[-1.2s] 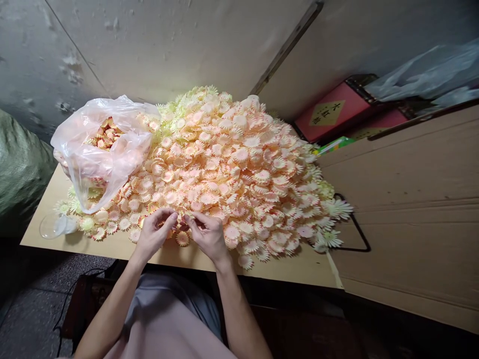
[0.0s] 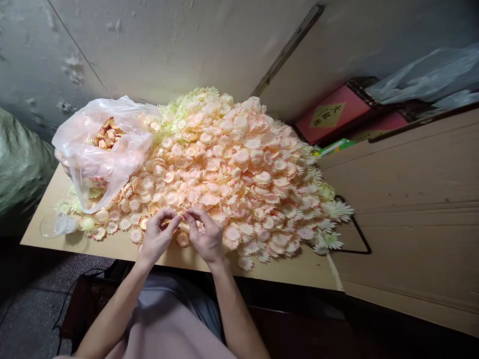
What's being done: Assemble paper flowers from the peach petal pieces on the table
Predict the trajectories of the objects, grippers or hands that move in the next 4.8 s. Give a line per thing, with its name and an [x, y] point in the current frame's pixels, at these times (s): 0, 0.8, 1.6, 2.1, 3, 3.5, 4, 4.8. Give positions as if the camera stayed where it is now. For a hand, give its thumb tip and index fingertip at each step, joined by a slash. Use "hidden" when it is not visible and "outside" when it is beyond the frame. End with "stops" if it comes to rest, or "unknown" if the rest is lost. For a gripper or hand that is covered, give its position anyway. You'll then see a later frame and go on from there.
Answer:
small peach petal stack: [182, 214] [178, 204] [171, 208] [175, 209] [177, 211] [178, 214] [181, 214] [175, 214]
left hand: [182, 217]/[178, 220] [171, 218]/[170, 219] [167, 212]/[168, 208] [174, 214]/[173, 210] [176, 217]/[173, 213] [177, 218]/[174, 213] [178, 219]/[175, 218] [174, 218]/[171, 214]
right hand: [188, 217]/[184, 213] [192, 196]/[189, 199] [172, 211]/[174, 203] [179, 210]/[177, 201] [182, 216]/[178, 212] [185, 219]/[178, 217] [198, 206]/[195, 209] [182, 215]/[177, 215]

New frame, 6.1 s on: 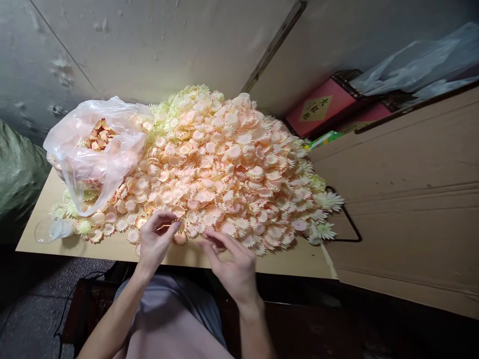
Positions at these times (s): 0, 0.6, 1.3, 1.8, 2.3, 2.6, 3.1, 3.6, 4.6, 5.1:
small peach petal stack: [180, 219] [190, 225] [182, 227] [179, 218] [180, 218] [179, 216] [179, 218] [180, 222] stops
left hand: [182, 222]/[176, 220] [186, 228]/[188, 230] [181, 221]/[176, 220] [177, 218]/[177, 217] [179, 223]/[185, 224] [176, 222]/[178, 215] [177, 222]/[178, 219] [178, 221]/[177, 229] [179, 223]/[181, 224] [174, 221]/[175, 222]
right hand: [206, 242]/[206, 235] [198, 217]/[194, 219] [180, 232]/[183, 217] [182, 220]/[185, 215] [183, 227]/[181, 213] [182, 222]/[185, 214] [181, 224]/[186, 216] [181, 226]/[195, 222] [180, 221]/[193, 222] [185, 221]/[191, 218]

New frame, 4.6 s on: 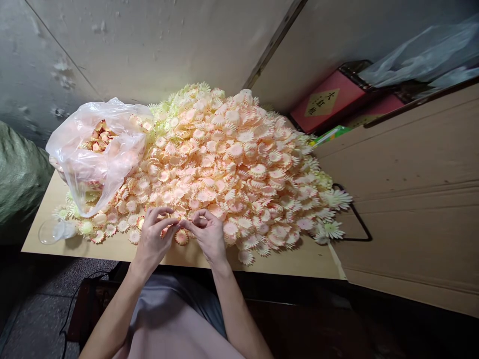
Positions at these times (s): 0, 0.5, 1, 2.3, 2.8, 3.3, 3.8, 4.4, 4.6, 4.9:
small peach petal stack: [182, 221] [181, 222] [186, 220] [176, 213] hidden hidden hidden hidden hidden hidden
peach paper petal piece: hidden hidden hidden hidden hidden hidden [187, 216] [186, 223] [179, 222] [168, 217]
left hand: [179, 223]/[182, 224] [174, 221]/[175, 222] [178, 225]/[181, 225] [171, 215]/[174, 215] [166, 217]/[169, 218] [153, 195]/[150, 182] [186, 218]/[183, 205] [187, 226]/[182, 218] [181, 221]/[175, 217] [177, 218]/[163, 220]
right hand: [180, 222]/[194, 222] [185, 222]/[192, 219] [190, 215]/[197, 211] [182, 215]/[190, 205] [222, 197]/[228, 197] [200, 212]/[206, 205] [187, 218]/[190, 206] [183, 224]/[183, 214] [182, 226]/[185, 210] [187, 222]/[195, 217]

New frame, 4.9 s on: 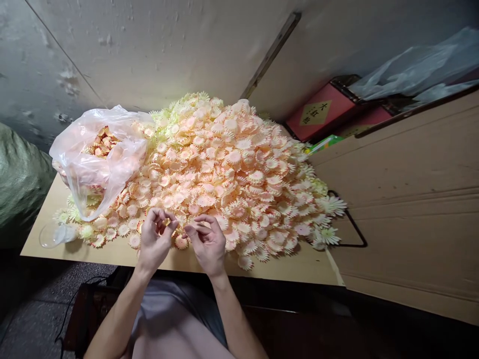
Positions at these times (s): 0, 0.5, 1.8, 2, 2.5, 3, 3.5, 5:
peach paper petal piece: [169, 221] [168, 220] [183, 224] [182, 222] [167, 212] hidden hidden hidden
left hand: [177, 222]/[164, 224] [166, 218]/[160, 233] [181, 225]/[182, 226] [181, 222]/[176, 223] [169, 210]/[152, 220] [156, 191]/[150, 182] [157, 216]/[157, 206] [183, 226]/[183, 221]
right hand: [187, 227]/[195, 222] [216, 209]/[221, 210] [184, 223]/[191, 224] [186, 224]/[194, 220] [185, 224]/[197, 230] [220, 210]/[222, 208] [196, 194]/[197, 187] [196, 228]/[192, 221]

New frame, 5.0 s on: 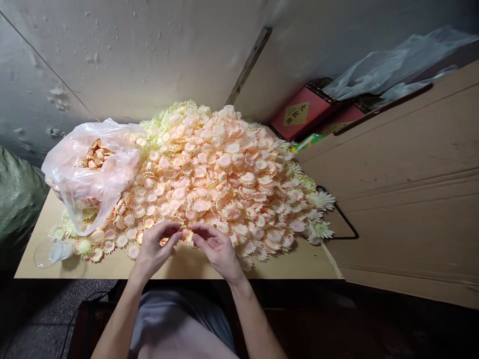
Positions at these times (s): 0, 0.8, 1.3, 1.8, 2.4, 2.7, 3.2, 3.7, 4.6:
red-tipped peach petal stack: [186, 234] [186, 232] [183, 232] [184, 234] [184, 233] [185, 232] [179, 231] [165, 198] [166, 187]
left hand: [182, 234]/[181, 229] [183, 236]/[185, 230] [181, 238]/[181, 231] [183, 241]/[181, 229] [180, 234]/[181, 228] [185, 246]/[183, 228] [180, 238]/[175, 227] [165, 203]/[162, 194] [169, 198]/[166, 182]
right hand: [194, 235]/[190, 228] [188, 238]/[194, 228] [207, 235]/[200, 223] [187, 236]/[191, 226] [186, 233]/[188, 221] [187, 227]/[193, 225] [180, 230]/[186, 229] [166, 201]/[167, 193] [168, 186]/[169, 184]

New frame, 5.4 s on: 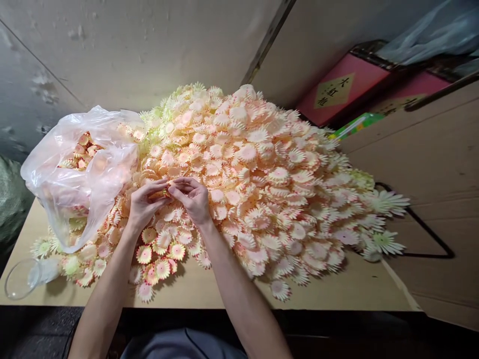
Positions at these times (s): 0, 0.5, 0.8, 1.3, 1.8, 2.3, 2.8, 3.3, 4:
left hand: [171, 202]/[167, 188] [168, 198]/[166, 186] [169, 199]/[167, 187] [169, 199]/[165, 188] [168, 199]/[166, 189] [168, 199]/[166, 187] [162, 192]/[161, 184] [168, 200]/[166, 187] [174, 200]/[172, 185]

